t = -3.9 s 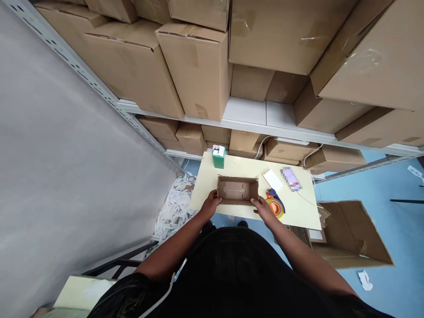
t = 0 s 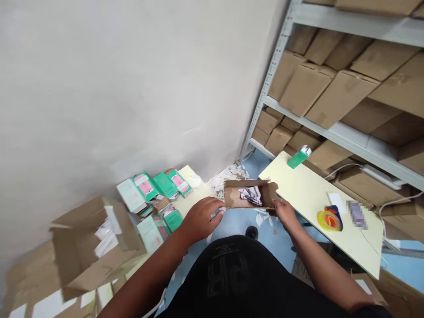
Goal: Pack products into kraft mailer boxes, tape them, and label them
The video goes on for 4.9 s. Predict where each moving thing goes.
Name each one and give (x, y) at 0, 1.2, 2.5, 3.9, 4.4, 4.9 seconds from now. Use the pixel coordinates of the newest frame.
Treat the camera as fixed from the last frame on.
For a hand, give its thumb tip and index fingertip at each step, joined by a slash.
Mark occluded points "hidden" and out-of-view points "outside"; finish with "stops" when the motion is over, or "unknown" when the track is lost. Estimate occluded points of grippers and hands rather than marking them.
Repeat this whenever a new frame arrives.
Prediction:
small kraft mailer box: (248, 194) (302, 169) (304, 169) (298, 177) stops
green and white product box: (299, 157) (300, 152) (307, 164) (301, 173) stops
crumpled printed packing paper: (250, 195) (305, 171) hidden hidden hidden hidden
left hand: (223, 212)/(227, 208) (309, 151)/(305, 146) (294, 161)/(295, 152) (288, 165)/(287, 164) stops
right hand: (272, 200)/(269, 202) (325, 187)/(320, 191) (322, 178)/(327, 180) (313, 184)/(312, 186) stops

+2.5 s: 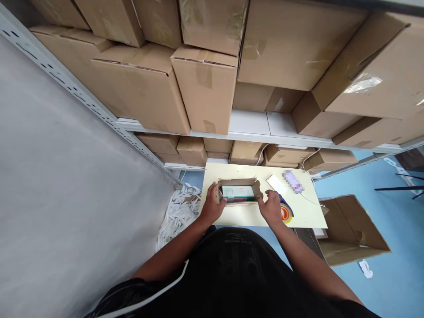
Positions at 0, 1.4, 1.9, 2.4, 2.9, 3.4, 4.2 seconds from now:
green and white product box: (238, 193) (239, 198) (242, 201) (241, 199) (241, 200) (245, 198) (246, 196)
left hand: (223, 199)/(218, 184) (221, 202)/(221, 195) (224, 204)/(223, 196) (225, 202)/(222, 195) (225, 203)/(219, 190) (245, 205)/(241, 195) (244, 203)/(243, 196)
right hand: (260, 197)/(265, 192) (256, 199)/(257, 197) (259, 201)/(258, 198) stops

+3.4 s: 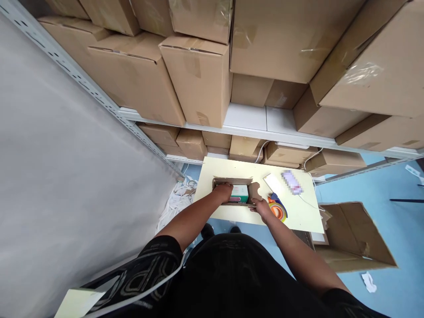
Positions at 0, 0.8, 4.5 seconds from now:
small kraft mailer box: (235, 193) (235, 193) outside
green and white product box: (237, 193) (238, 192) outside
left hand: (236, 201)/(233, 191) (235, 198)/(235, 191) outside
right hand: (251, 199)/(251, 198) (251, 199)/(251, 198) outside

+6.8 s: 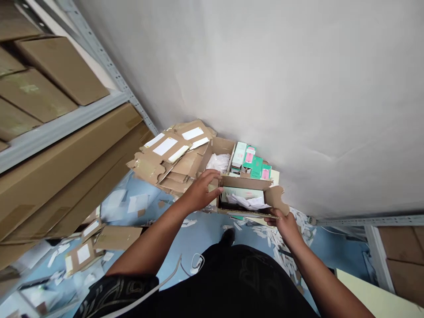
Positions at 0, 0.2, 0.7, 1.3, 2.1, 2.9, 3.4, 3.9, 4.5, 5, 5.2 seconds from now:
small kraft mailer box: (246, 197) (263, 196) (353, 255) outside outside outside outside outside outside outside outside
green and white product box: (242, 194) (258, 194) (347, 251) outside outside hidden hidden hidden hidden hidden hidden
crumpled white packing paper: (250, 203) (267, 207) (343, 261) outside hidden hidden hidden hidden hidden hidden hidden
left hand: (222, 189)/(223, 180) (237, 185)/(237, 173) (329, 225)/(336, 220) outside outside outside outside outside outside outside outside
right hand: (271, 210)/(269, 211) (286, 214)/(284, 214) (366, 299)/(353, 294) unknown

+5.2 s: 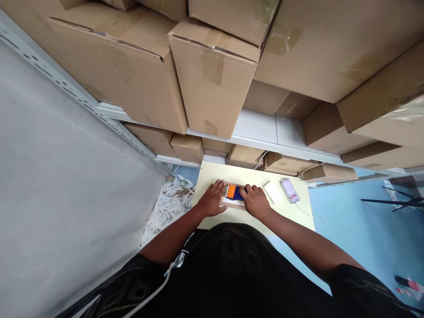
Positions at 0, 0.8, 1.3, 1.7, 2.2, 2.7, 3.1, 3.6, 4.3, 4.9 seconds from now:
blue and orange tape dispenser with yellow tape: (235, 193) (277, 207) (271, 220) (263, 215) (262, 214) (262, 209) (262, 211) (268, 216) (257, 239) (235, 232)
left hand: (224, 204)/(226, 184) (229, 207)/(227, 185) (229, 208)/(227, 185) (222, 192)/(217, 179) (222, 203)/(217, 188) (219, 183)/(214, 184) (259, 196)/(254, 202) (264, 202)/(260, 205) (262, 200)/(258, 197) (253, 189)/(251, 183)
right hand: (245, 197)/(241, 191) (285, 214)/(278, 204) (270, 218)/(267, 208) (266, 216)/(267, 210) (264, 212)/(267, 202) (259, 206)/(259, 200) (266, 212)/(267, 209) (273, 223)/(274, 209) (262, 244)/(265, 233) (238, 238)/(239, 229)

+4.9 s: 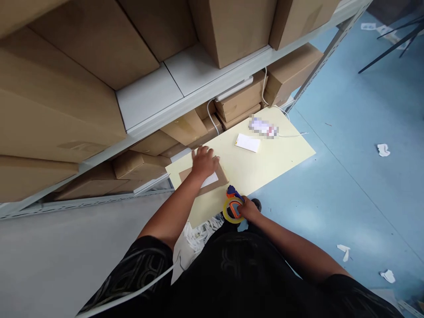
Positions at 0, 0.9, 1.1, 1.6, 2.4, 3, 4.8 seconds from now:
blue and orange tape dispenser with yellow tape: (233, 205) (233, 210) (235, 188) (232, 200) (233, 186) (229, 201) (155, 88)
left hand: (219, 159)/(215, 154) (220, 192)/(202, 175) (219, 203)/(213, 183) (222, 189)/(209, 172) (220, 201)/(217, 180) (217, 187)/(213, 171) (194, 202)/(188, 190)
right hand: (238, 208)/(237, 199) (240, 211)/(238, 201) (238, 190)/(238, 182) (239, 202)/(238, 193) (235, 188)/(235, 180) (236, 200)/(232, 192) (227, 192)/(223, 180)

